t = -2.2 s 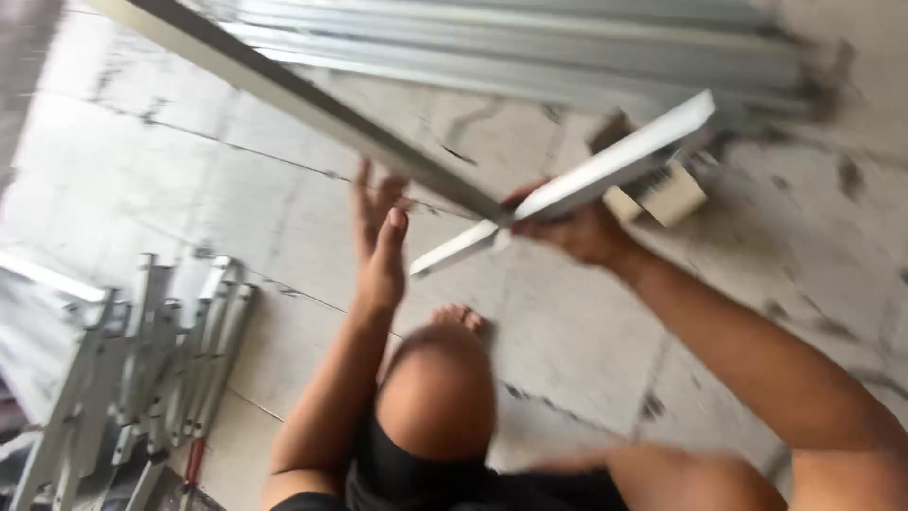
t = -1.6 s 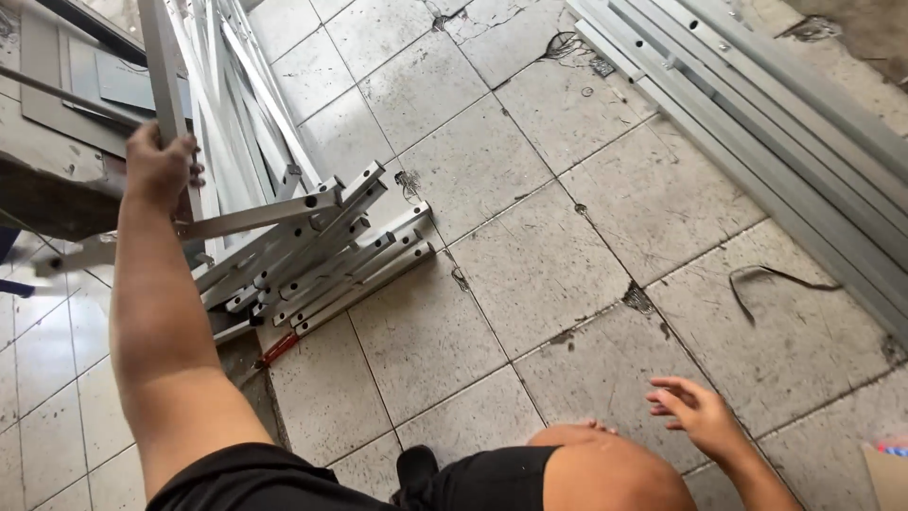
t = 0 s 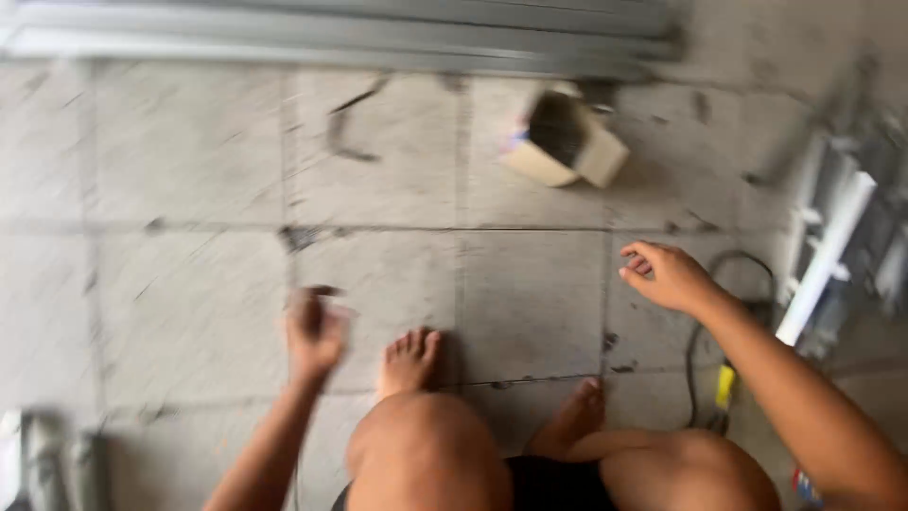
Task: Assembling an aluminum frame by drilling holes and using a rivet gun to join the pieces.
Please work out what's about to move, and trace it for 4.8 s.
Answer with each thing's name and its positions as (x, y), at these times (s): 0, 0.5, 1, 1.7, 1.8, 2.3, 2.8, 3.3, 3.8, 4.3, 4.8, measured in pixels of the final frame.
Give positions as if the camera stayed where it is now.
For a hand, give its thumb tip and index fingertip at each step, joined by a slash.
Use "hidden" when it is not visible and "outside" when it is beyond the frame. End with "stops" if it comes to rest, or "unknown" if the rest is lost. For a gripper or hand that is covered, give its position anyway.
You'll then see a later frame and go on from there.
long aluminum tube: (284, 54) (284, 54) (296, 11) (435, 182) (423, 243) (385, 265) (409, 268) (423, 273) (418, 281) (494, 302) (500, 286)
short aluminum crossbar with bracket: hidden (764, 219) (765, 194) (763, 202) (736, 226) (680, 265) (647, 256) (634, 234) (626, 237) (627, 249) (623, 263)
green electric drill: (661, 428) (661, 428) (661, 428) (661, 428) (661, 428) (661, 428) (661, 428) (661, 428) (661, 428) (661, 428) (618, 435)
left hand: (317, 310)/(321, 297) outside (391, 59)/(385, 10) (496, 192)/(498, 175) (513, 255)/(520, 233) (471, 260)/(483, 245) (483, 270)/(497, 256) (465, 272)/(479, 260) (459, 276)/(471, 262) (586, 303)/(620, 264) (599, 294)/(615, 278)
right hand: (622, 272)/(619, 255) (674, 405)/(671, 406) (724, 236)/(759, 225) (714, 273)/(744, 260) (694, 289)/(721, 267) (654, 311)/(669, 300) (621, 314)/(644, 301) (610, 301)/(631, 291) (599, 309)/(614, 294) (611, 322)/(629, 300) (610, 443)/(627, 468)

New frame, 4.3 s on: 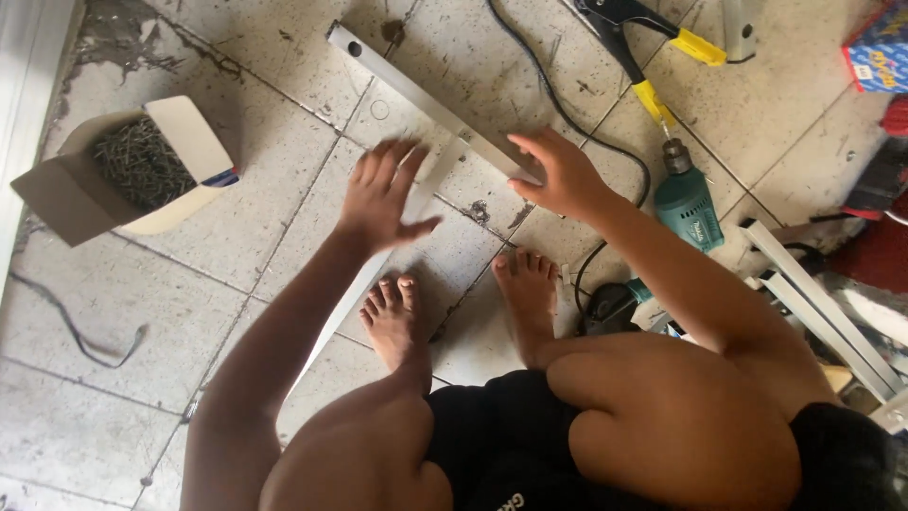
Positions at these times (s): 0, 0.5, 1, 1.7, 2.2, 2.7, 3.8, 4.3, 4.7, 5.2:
long aluminum tube: (305, 366) (319, 328) (307, 335) (313, 343) (311, 347) (328, 341) (413, 263) (417, 264) (415, 263) (406, 264)
short aluminum crossbar with bracket: (433, 109) (453, 119) (444, 123) (452, 132) (446, 130) (453, 137) stops
green electric drill: (687, 210) (681, 227) (683, 230) (587, 257) (534, 236) (516, 243) (500, 235) (492, 234) (491, 236) (491, 221)
left hand: (444, 217)/(428, 147) (479, 163)/(474, 132) (475, 164)/(468, 138) (466, 195)/(484, 139) (465, 191)/(482, 141) (469, 191)/(487, 140) (474, 188)/(489, 144) (473, 190)/(490, 142) (471, 188)/(485, 144) (465, 191)/(483, 142)
right hand: (515, 180)/(510, 137) (672, 249)/(721, 250) (685, 255)/(668, 256) (639, 324)/(634, 248) (587, 297)/(562, 226) (574, 298)/(525, 232) (544, 279)/(493, 239) (538, 274)/(483, 236) (542, 277)/(483, 239) (544, 267)/(481, 212)

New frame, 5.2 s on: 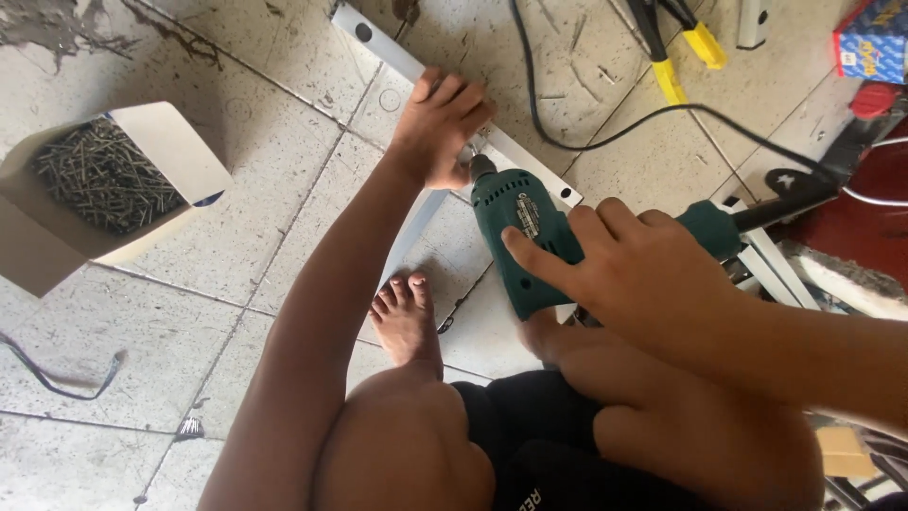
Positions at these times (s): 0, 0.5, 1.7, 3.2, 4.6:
long aluminum tube: (404, 241) (349, 304) (298, 364) (298, 364) (379, 265)
short aluminum crossbar with bracket: (457, 106) (468, 78) (454, 75) (454, 75) (478, 54)
green electric drill: (528, 238) (710, 215) (682, 187) stops
black rivet gun with yellow handles: (667, 28) (667, 28) outside (505, 236) (528, 139)
left hand: (471, 164)/(491, 108) (481, 138)/(501, 77) (82, 153)/(79, 151) (340, 205)/(340, 197) (492, 128)/(513, 66)
right hand: (584, 282)/(516, 227) (716, 275)/(748, 230) (652, 16)/outside (522, 223)/(537, 232) (548, 170)/(559, 139)

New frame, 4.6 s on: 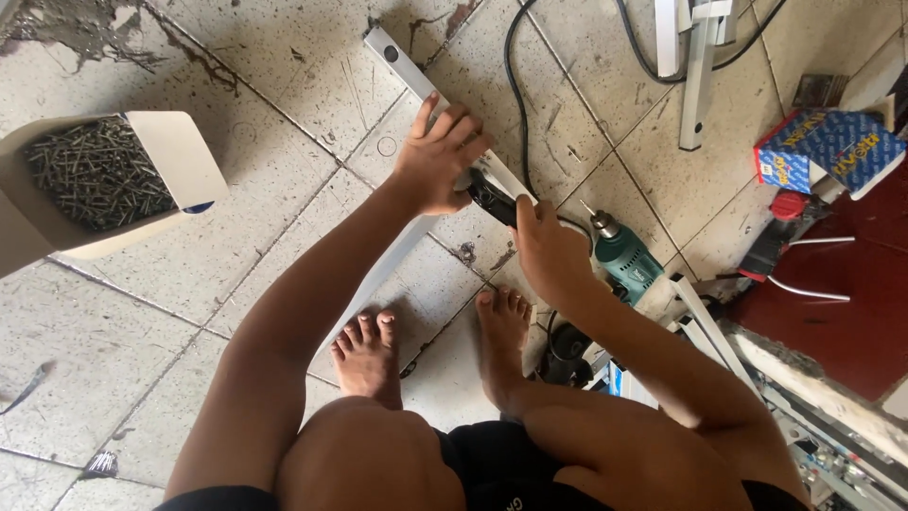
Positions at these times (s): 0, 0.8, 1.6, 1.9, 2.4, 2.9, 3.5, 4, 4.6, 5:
long aluminum tube: (348, 312) (306, 354) (303, 373) (298, 364) (296, 369) (298, 368) (311, 424) (278, 444) outside outside
short aluminum crossbar with bracket: (461, 131) (462, 136) (459, 141) (461, 132) (453, 135) (464, 134) (472, 152) (472, 152) (452, 133) (407, 119)
black rivet gun with yellow handles: (504, 206) (525, 223) (535, 228) (531, 223) (529, 234) (525, 218) (774, 179) (644, 129) (725, 152) (725, 152)
left hand: (469, 193)/(491, 143) (499, 213)/(511, 192) (502, 211)/(509, 191) (498, 204)/(512, 187) (490, 199)/(511, 185) (497, 202)/(512, 186) (500, 164)/(499, 114) (359, 312)/(351, 300) (324, 350)/(313, 345) (281, 369)/(251, 366)
right hand: (518, 232)/(529, 207) (535, 265)/(549, 267) (560, 264)/(567, 233) (527, 266)/(546, 247) (552, 271)/(561, 233) (524, 244)/(539, 244) (760, 229)/(773, 184) (638, 168)/(667, 132) (482, 194)/(479, 196) (448, 195)/(418, 183)

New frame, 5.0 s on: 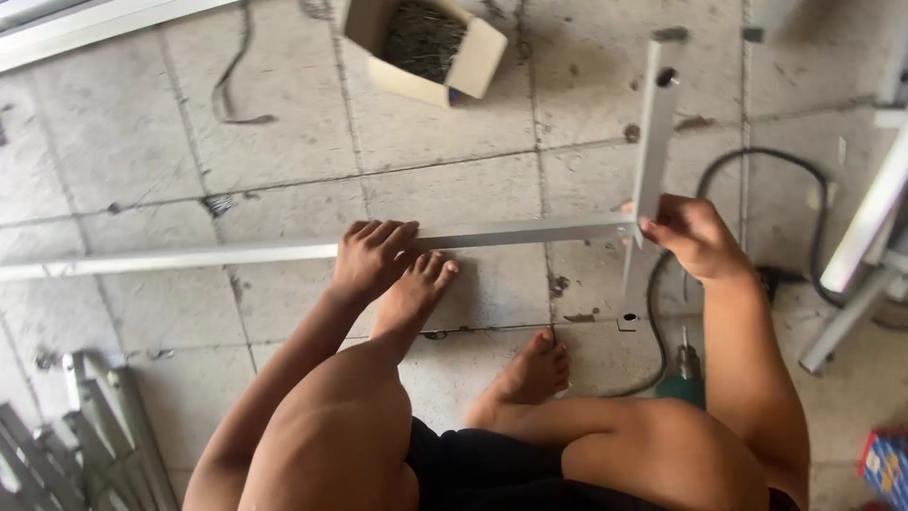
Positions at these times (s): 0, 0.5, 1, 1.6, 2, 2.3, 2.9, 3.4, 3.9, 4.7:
long aluminum tube: (291, 251) (85, 150) outside outside hidden hidden hidden hidden hidden hidden
short aluminum crossbar with bracket: (647, 177) (456, 137) (80, 491) outside hidden hidden hidden hidden hidden hidden
long aluminum tube: (71, 35) (71, 35) (71, 35) (71, 35) (71, 35) (71, 35) outside (311, 124) (544, 345) (578, 321)
short aluminum crossbar with bracket: (868, 210) (868, 210) (868, 210) (868, 210) (868, 210) (868, 210) (868, 210) outside outside (854, 234)
left hand: (418, 246)/(413, 224) (189, 243)/(84, 198) outside outside outside/(212, 501) (298, 366)/(281, 346) (317, 35)/outside (254, 144)/(255, 113) (413, 303)/(408, 278) (426, 264)/(427, 258)
right hand: (646, 230)/(629, 212) (432, 187)/(409, 155) (211, 418)/(203, 411) (338, 287)/(336, 283) (322, 303)/(319, 297) (326, 235)/(327, 224) (650, 471)/(658, 456) (831, 329)/(854, 325) (892, 248)/outside (708, 310)/(742, 285)

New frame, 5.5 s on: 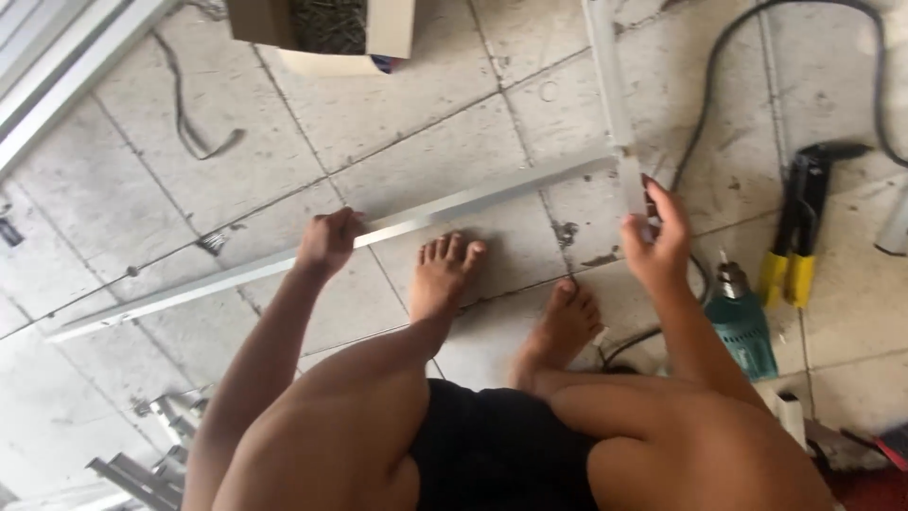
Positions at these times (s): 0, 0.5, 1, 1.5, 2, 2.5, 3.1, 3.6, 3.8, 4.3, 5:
green electric drill: (739, 329) (739, 329) (739, 329) (739, 329) (739, 329) (739, 329) (739, 329) (684, 343) (694, 334) (645, 319) (622, 290)
long aluminum tube: (326, 247) (318, 255) (350, 252) (453, 240) (442, 232) (407, 252) (440, 233) (434, 221) (430, 220) stops
short aluminum crossbar with bracket: (617, 114) (599, 124) (596, 149) (609, 130) (607, 125) (603, 131) (615, 140) (603, 135) (603, 136) (593, 135) (591, 135)
left hand: (359, 215)/(354, 232) (382, 219)/(374, 221) (514, 215)/(512, 195) (531, 218)/(523, 203) (539, 216)/(528, 202) (536, 216)/(535, 193) (564, 202)/(599, 179) (563, 202)/(601, 171) (563, 201)/(599, 171) (566, 213)/(601, 180) (563, 210)/(591, 185)
right hand: (629, 219)/(647, 181) (610, 234)/(626, 208) (596, 242)/(614, 212) (605, 240)/(611, 213) (608, 236)/(613, 210) (603, 236)/(611, 208) (625, 262)/(642, 230) (674, 366)/(681, 366) (684, 368)/(669, 353) (675, 407)/(694, 323) (645, 356)/(650, 284)

